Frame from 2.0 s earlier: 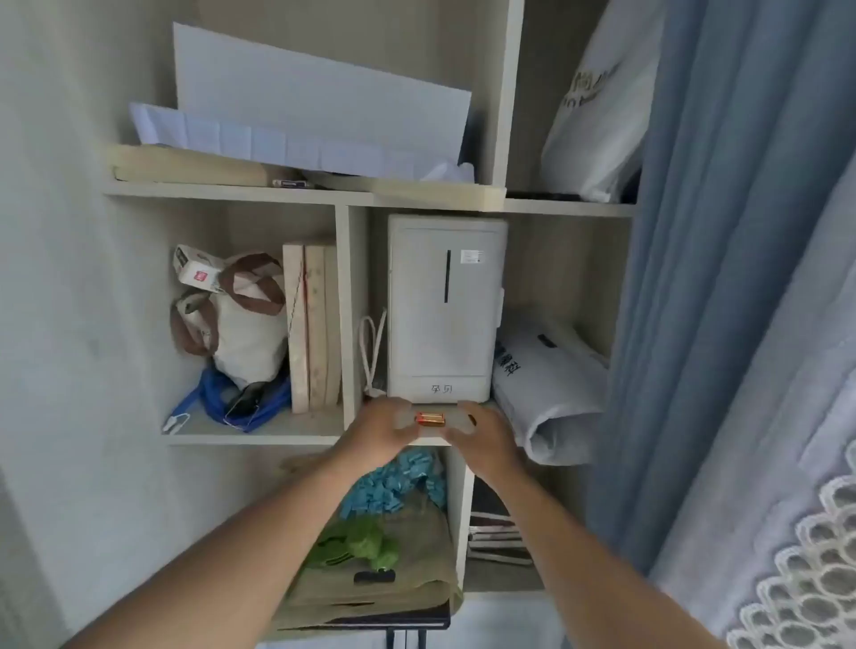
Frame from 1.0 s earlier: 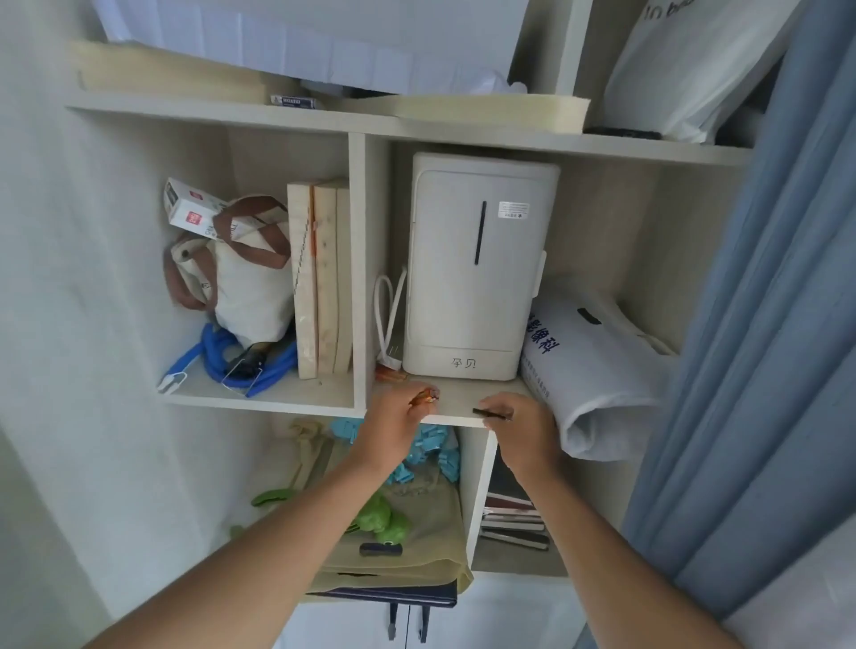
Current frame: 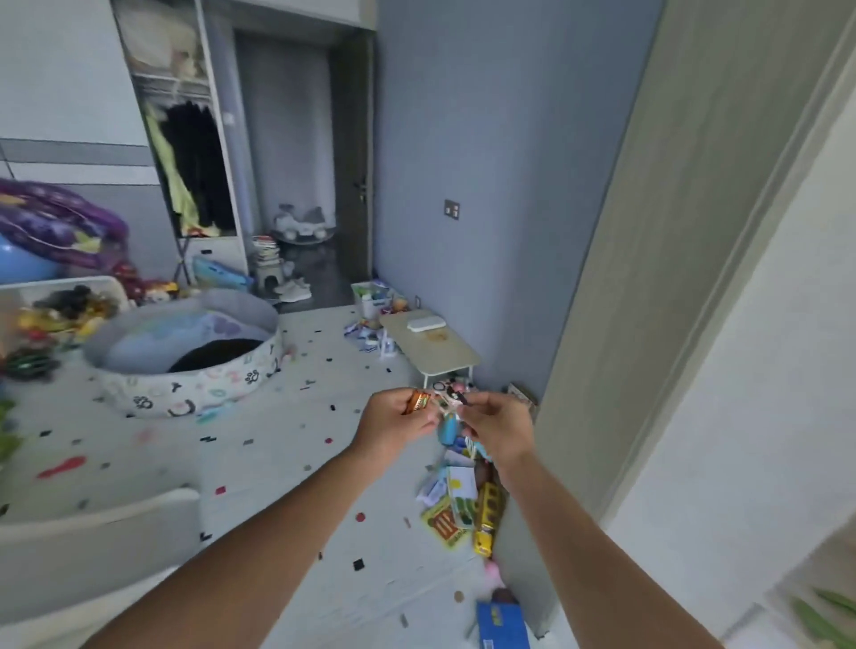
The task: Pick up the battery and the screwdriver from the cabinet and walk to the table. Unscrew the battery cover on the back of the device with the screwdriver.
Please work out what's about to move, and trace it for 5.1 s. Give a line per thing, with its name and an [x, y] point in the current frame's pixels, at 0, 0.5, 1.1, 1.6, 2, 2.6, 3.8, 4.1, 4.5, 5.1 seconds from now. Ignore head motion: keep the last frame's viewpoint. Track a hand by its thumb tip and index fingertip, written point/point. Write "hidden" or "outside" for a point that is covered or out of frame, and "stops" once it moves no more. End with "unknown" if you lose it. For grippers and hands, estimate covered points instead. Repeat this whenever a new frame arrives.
orange AA battery: [415, 400] [359, 331] [364, 283] [374, 274] [386, 276] [408, 301] [417, 345] stops
orange AA battery: [423, 401] [364, 331] [367, 283] [377, 274] [387, 276] [409, 301] [415, 344] stops
small black screwdriver: [460, 399] [395, 332] [387, 291] [391, 277] [396, 275] [415, 302] [422, 340] [423, 336] [429, 330] [429, 312]
left hand: [432, 417]/[437, 410] [371, 335]/[370, 330] [370, 285]/[370, 285] [379, 274]/[379, 276] [388, 275]/[389, 277] [410, 300]/[411, 302] [414, 343]/[422, 340] [413, 343]/[422, 340] [411, 343]/[423, 335] [425, 304]/[428, 302]
right hand: [458, 414]/[460, 408] [393, 339]/[393, 335] [386, 293]/[386, 292] [389, 278]/[389, 278] [394, 276]/[395, 275] [413, 303]/[414, 301] [420, 341]/[422, 338] [421, 338]/[423, 334] [428, 332]/[429, 329] [430, 311]/[430, 311]

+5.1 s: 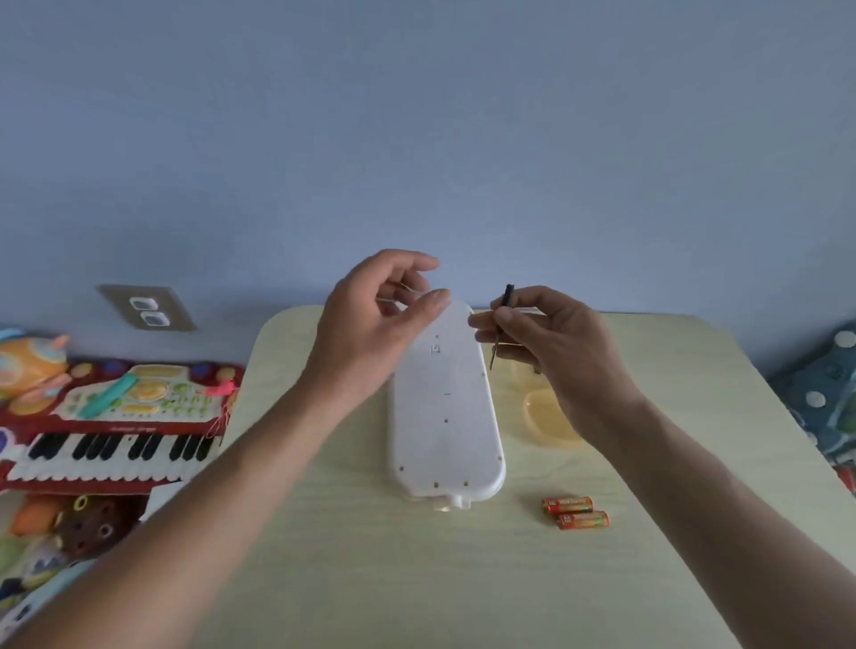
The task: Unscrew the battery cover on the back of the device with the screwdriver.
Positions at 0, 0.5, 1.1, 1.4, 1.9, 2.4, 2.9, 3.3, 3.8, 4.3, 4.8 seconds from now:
small black screwdriver: [502, 321] [432, 320] [430, 325] [432, 320] [435, 316] [436, 329] [439, 320] [459, 297] [474, 343] stops
left hand: [442, 295]/[434, 269] [438, 291]/[442, 280] [448, 298]/[441, 294] [457, 305]/[448, 298] [456, 306]/[442, 303] [445, 293]/[454, 294] [460, 300]/[448, 301] [451, 356]/[425, 324] [452, 371]/[435, 346] [443, 363]/[430, 349] [445, 360]/[434, 336]
right hand: [501, 309]/[494, 311] [437, 303]/[429, 302] [433, 314]/[432, 318] [430, 320]/[429, 324] [436, 316]/[435, 327] [438, 323]/[429, 323] [436, 320]/[431, 319] [456, 300]/[452, 307] [470, 347]/[469, 351] stops

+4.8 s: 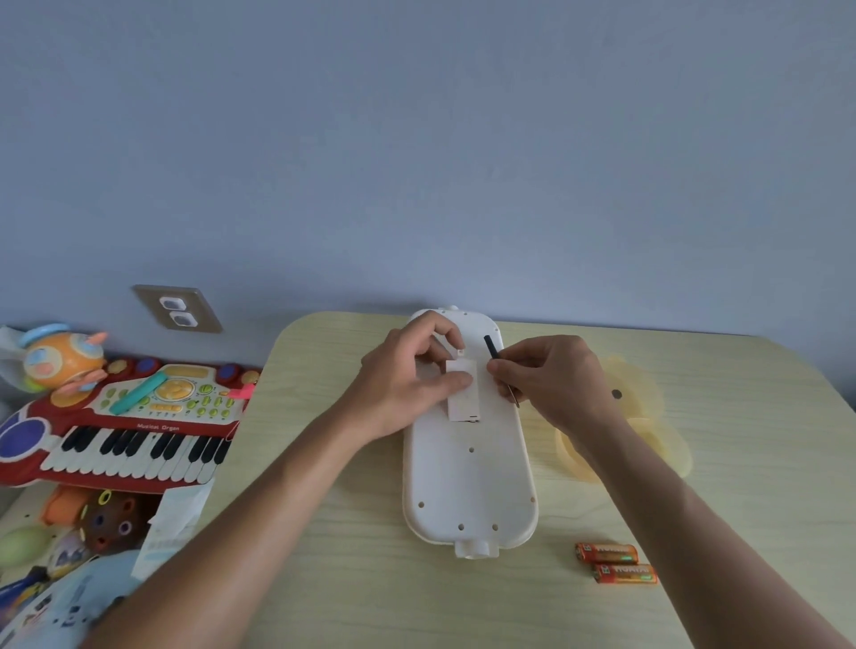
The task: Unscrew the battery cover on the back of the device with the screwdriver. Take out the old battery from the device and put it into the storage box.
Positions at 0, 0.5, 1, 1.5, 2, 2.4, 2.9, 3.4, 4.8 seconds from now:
small black screwdriver: [499, 364] [485, 362] [694, 437] [704, 459] [714, 481] stops
white battery cover: [463, 391] [358, 415] [352, 412] stops
red AA battery: hidden [450, 397] [450, 397] [450, 397] [455, 393] [451, 390] [457, 395] [458, 386] [599, 455]
red AA battery: hidden [465, 398] [465, 398] [465, 398] [469, 398] [467, 404] [474, 406] [477, 380] [614, 455]
left hand: [470, 376]/[459, 348] [363, 400]/[357, 382] [421, 396]/[416, 370] [447, 400]/[446, 375] [446, 398]/[453, 371] [448, 392]/[454, 370] [435, 393]/[453, 369] [474, 381]/[456, 367] [598, 493]/[569, 336]
right hand: [497, 364]/[495, 371] [483, 361]/[484, 362] [678, 429]/[677, 430] [688, 436]/[692, 418] [471, 411]/[472, 393] [477, 408]/[468, 401] [492, 402]/[464, 414] [486, 368]/[481, 369] [648, 486]/[674, 369]

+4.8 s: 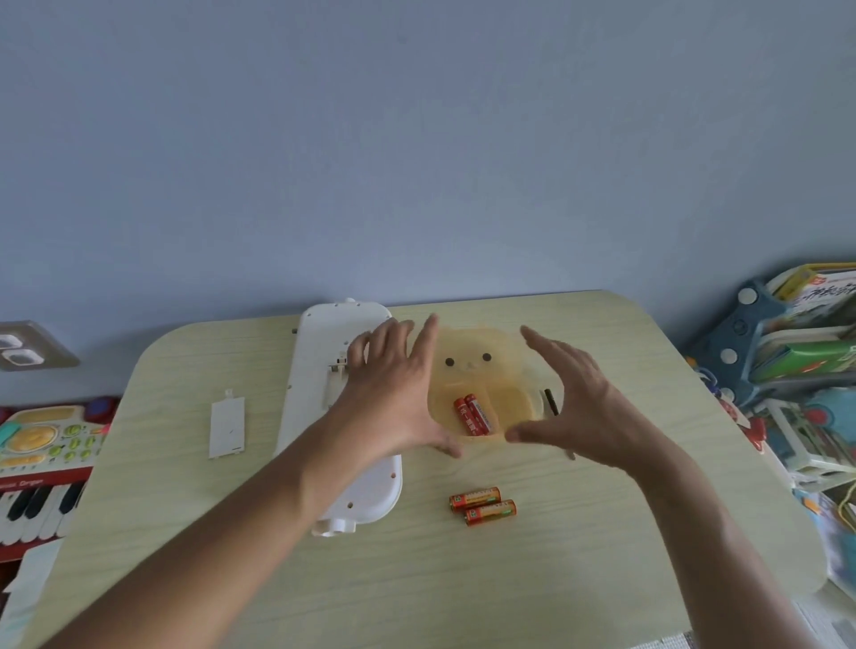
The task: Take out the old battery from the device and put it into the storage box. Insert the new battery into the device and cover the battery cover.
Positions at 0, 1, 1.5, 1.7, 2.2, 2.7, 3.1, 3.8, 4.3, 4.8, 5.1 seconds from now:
orange AA battery: [475, 499] [475, 499] [475, 499] [475, 499] [467, 498] [440, 435] [321, 372] [328, 394] stops
orange AA battery: [490, 513] [490, 513] [490, 513] [490, 513] [491, 512] [476, 456] [362, 370] [344, 373] [340, 390] [345, 386] [347, 387]
yellow bear-face storage box: [487, 392] [493, 373] [496, 374] [494, 375] [485, 373] stops
left hand: [467, 450]/[431, 314] [457, 400]/[464, 366] [473, 380]/[466, 364] [472, 401]/[473, 370] [473, 509]/[480, 478] [436, 431]/[439, 422] [321, 350]/[332, 338] [338, 367]/[338, 358] [321, 390]/[333, 371] [321, 402]/[325, 363] [322, 402]/[322, 359]
right hand: [504, 435]/[520, 330] [522, 407]/[532, 351] [516, 371]/[530, 352] [517, 396]/[526, 357] [481, 545]/[478, 516] [479, 469]/[471, 464] [365, 364]/[366, 354] [351, 369]/[354, 355] [341, 391]/[349, 388] [347, 401]/[344, 360] [344, 399]/[350, 332]

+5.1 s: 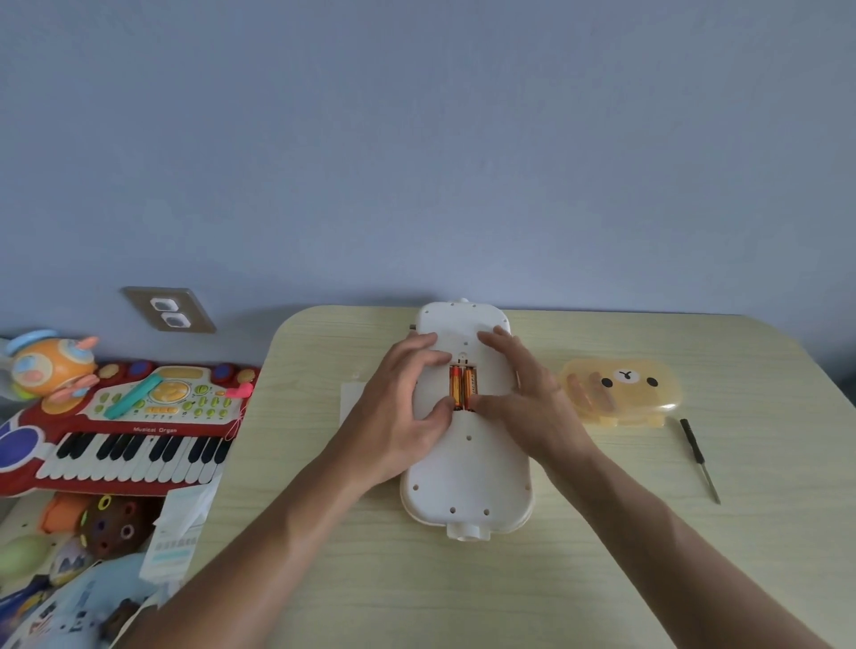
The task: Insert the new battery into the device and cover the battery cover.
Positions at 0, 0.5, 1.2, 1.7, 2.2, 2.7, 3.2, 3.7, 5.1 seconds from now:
small black screwdriver: [700, 459] [700, 459] [700, 459] [700, 459] [700, 459] [700, 459] [700, 459] [706, 458] [481, 325]
white battery cover: [350, 399] [350, 399] [448, 356] [469, 381] stops
left hand: [448, 399]/[449, 355] [377, 385]/[372, 341] [453, 360]/[456, 317] [482, 394]/[486, 342] [473, 396]/[481, 340] [468, 396]/[465, 377] [465, 394]/[468, 354] [480, 412]/[463, 338] [490, 416]/[462, 336]
right hand: [468, 398]/[477, 331] [461, 404]/[481, 329] [463, 425]/[484, 335] [465, 425]/[477, 325] [466, 424]/[487, 332] [467, 424]/[488, 332] [464, 422]/[482, 333] [687, 419]/[697, 408] [498, 312]/[492, 313]

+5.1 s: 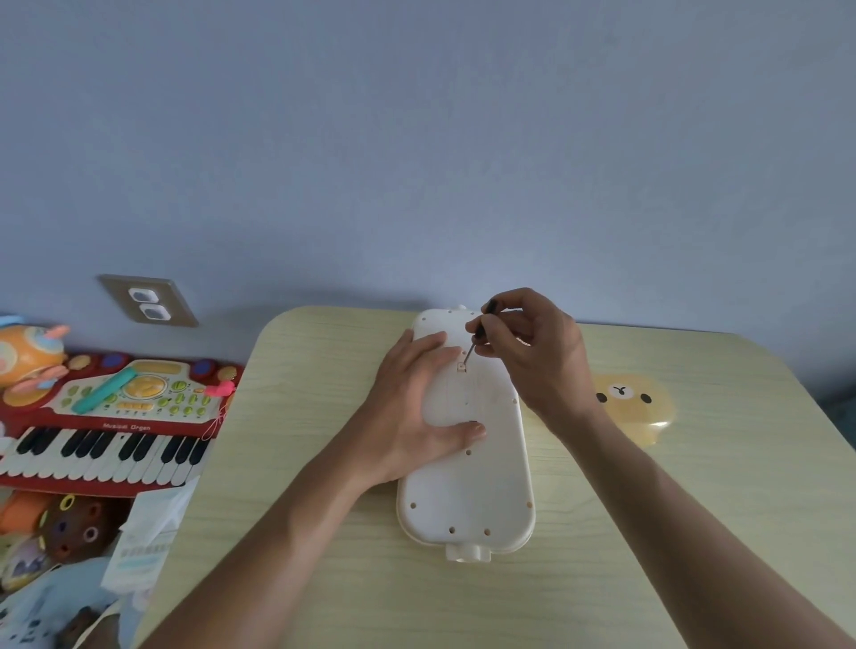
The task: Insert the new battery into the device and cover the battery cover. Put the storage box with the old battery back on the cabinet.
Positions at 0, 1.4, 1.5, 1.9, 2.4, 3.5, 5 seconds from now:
small black screwdriver: [479, 333] [464, 349] [465, 348] [465, 348] [465, 349] [551, 314] hidden
left hand: [483, 427]/[457, 343] [494, 322]/[483, 315] [489, 317]/[488, 306] [486, 313]/[488, 301] [481, 311]/[492, 299] [535, 320]/[533, 276] unknown
right hand: [496, 320]/[490, 321] [455, 330]/[477, 344] [454, 328]/[450, 325] [455, 334]/[454, 323] [463, 335]/[453, 322] [542, 322]/[536, 315] unknown

